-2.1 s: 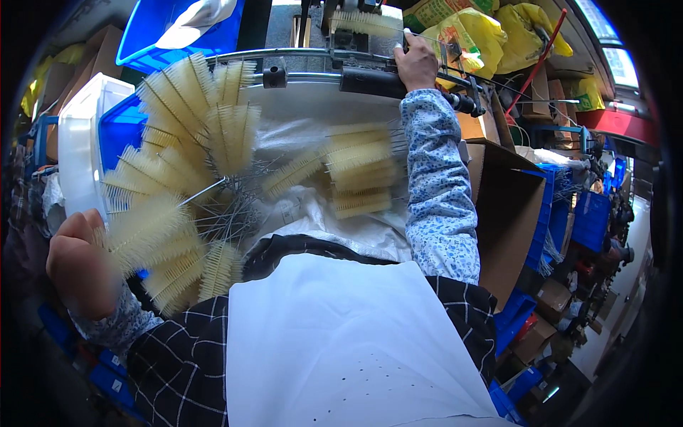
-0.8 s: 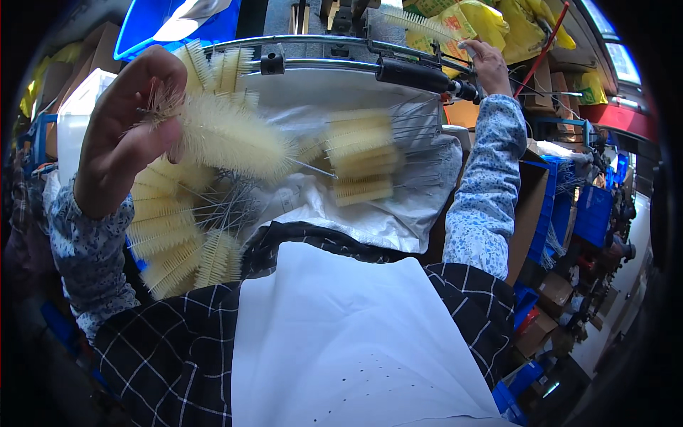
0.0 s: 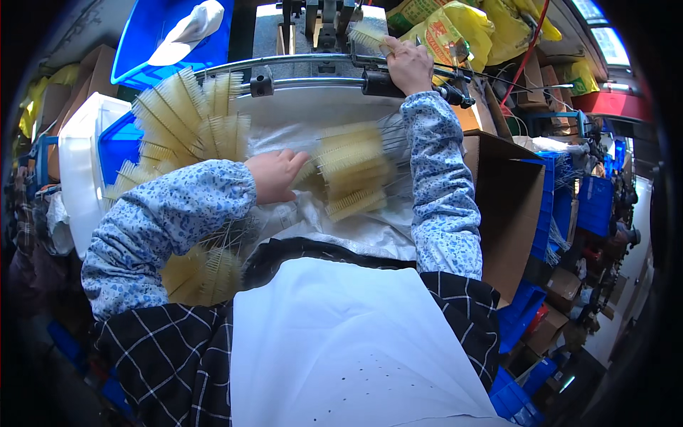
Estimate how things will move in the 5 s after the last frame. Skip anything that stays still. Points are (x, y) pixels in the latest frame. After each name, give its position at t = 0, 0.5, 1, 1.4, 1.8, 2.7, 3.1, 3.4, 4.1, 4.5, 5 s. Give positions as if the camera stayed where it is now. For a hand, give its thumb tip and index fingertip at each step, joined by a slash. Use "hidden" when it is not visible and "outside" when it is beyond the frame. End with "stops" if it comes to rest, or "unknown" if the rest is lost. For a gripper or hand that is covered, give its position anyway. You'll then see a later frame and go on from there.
yellow bottle brush: (370, 38) (371, 37) (374, 33) (367, 29) (330, 23) (386, 31) (370, 191) stops
yellow bottle brush: (303, 171) (309, 168) (287, 145) (222, 125) (167, 129) (227, 92) (314, 105) (322, 105) (370, 35) (372, 28) (378, 31)
yellow bottle brush: hidden hidden hidden hidden hidden hidden hidden hidden (218, 162) (218, 161) (181, 119)
sliding machine carriage with black sleeve: (393, 85) (393, 85) (393, 85) (380, 85) (339, 80) (401, 87) (395, 87) stops
left hand: (292, 197)/(300, 159) (302, 185)/(297, 158) (291, 140)/(303, 110) (209, 120)/(221, 78) (122, 107)/(125, 62) (167, 83)/(179, 51) (270, 90)/(284, 65) (307, 105)/(308, 79) (202, 160)/(222, 132) (201, 159)/(221, 139) (168, 104)/(171, 87)
right hand: (390, 53)/(387, 39) (387, 50)/(382, 39) (394, 42)/(396, 22) (399, 49)/(407, 36) (364, 42)/(371, 30) (428, 42)/(429, 35) (440, 106)/(424, 88) (336, 113)/(314, 107) (384, 45)/(377, 33) (394, 36)/(378, 24) (409, 50)/(417, 38)

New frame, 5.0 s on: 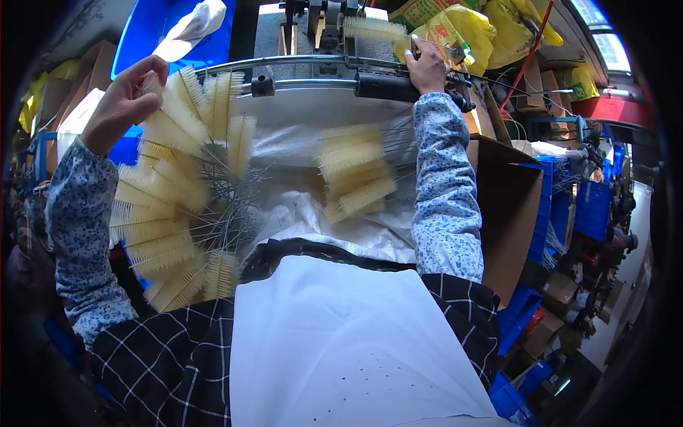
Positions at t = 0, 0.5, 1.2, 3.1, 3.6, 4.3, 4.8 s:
yellow bottle brush: (376, 30) (323, 24) (377, 29) (353, 193) stops
yellow bottle brush: (173, 120) (151, 118) (172, 97) (368, 32) (379, 30) (297, 24) (376, 31)
yellow bottle brush: (241, 144) (241, 144) (241, 144) (226, 112) (208, 111) (227, 109) (198, 104)
sliding machine carriage with black sleeve: (387, 86) (331, 81) (390, 87) (389, 87) (390, 86) (300, 81) (388, 87)
left hand: (160, 104)/(163, 87) (118, 105)/(130, 72) (119, 72)/(141, 38) (201, 101)/(209, 80) (183, 104)/(196, 74) (197, 93)/(212, 66) (162, 92)/(176, 61)
right hand: (407, 50)/(415, 38) (358, 43)/(364, 31) (409, 48)/(414, 37) (382, 37)/(370, 24) (407, 50)/(416, 37) (333, 41)/(340, 28) (408, 48)/(411, 38)

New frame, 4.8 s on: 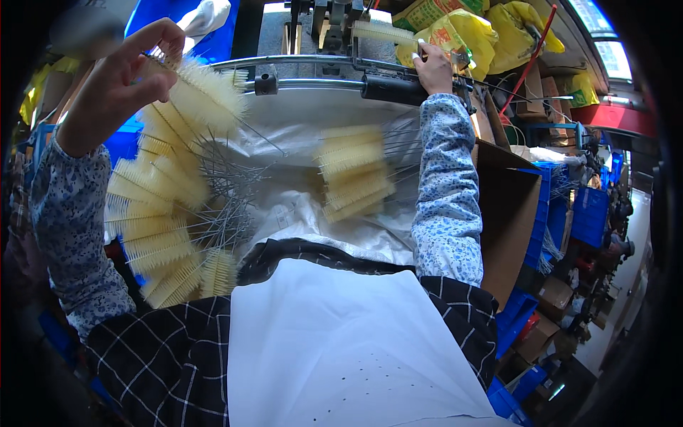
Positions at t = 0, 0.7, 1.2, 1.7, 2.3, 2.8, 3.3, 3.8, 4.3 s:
yellow bottle brush: (384, 33) (369, 175) stops
yellow bottle brush: (205, 94) (333, 84) (377, 42) (377, 35) (386, 32) (343, 24) (330, 24) (385, 30) (372, 57)
yellow bottle brush: hidden hidden (147, 195) (146, 195) (141, 166) (137, 162) (151, 153) (173, 125) (336, 99)
sliding machine carriage with black sleeve: (394, 90) (398, 87) (398, 87) (398, 87) (397, 90) (353, 84) (338, 83) (398, 89) (398, 89)
left hand: (168, 81)/(184, 50) (288, 79)/(304, 50) (133, 191)/(131, 165) (117, 193)/(116, 177) (95, 175)/(89, 155) (88, 171)/(81, 151) (96, 154)/(91, 132) (108, 118)/(118, 79) (298, 95)/(309, 72)
right hand: (415, 52)/(418, 42) (398, 110)/(374, 95) (397, 55)/(392, 42) (395, 48)/(387, 35) (413, 54)/(426, 38) (378, 46)/(386, 33) (368, 46)/(377, 31) (432, 44)/(435, 38) (377, 109)/(358, 89)

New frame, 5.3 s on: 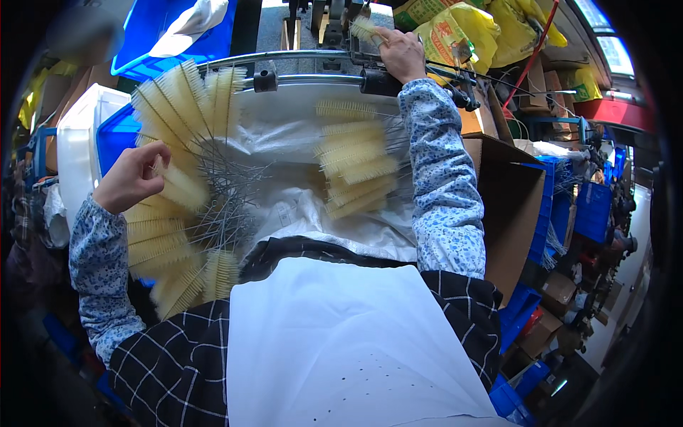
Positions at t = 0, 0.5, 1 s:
yellow bottle brush: (179, 184) (165, 124) (68, 212)
left hand: (157, 179)/(160, 164) (117, 128)/(123, 98) (44, 220)/(44, 205)
right hand: (382, 41)/(374, 29) (382, 32)/(372, 19) (411, 50)/(423, 35)

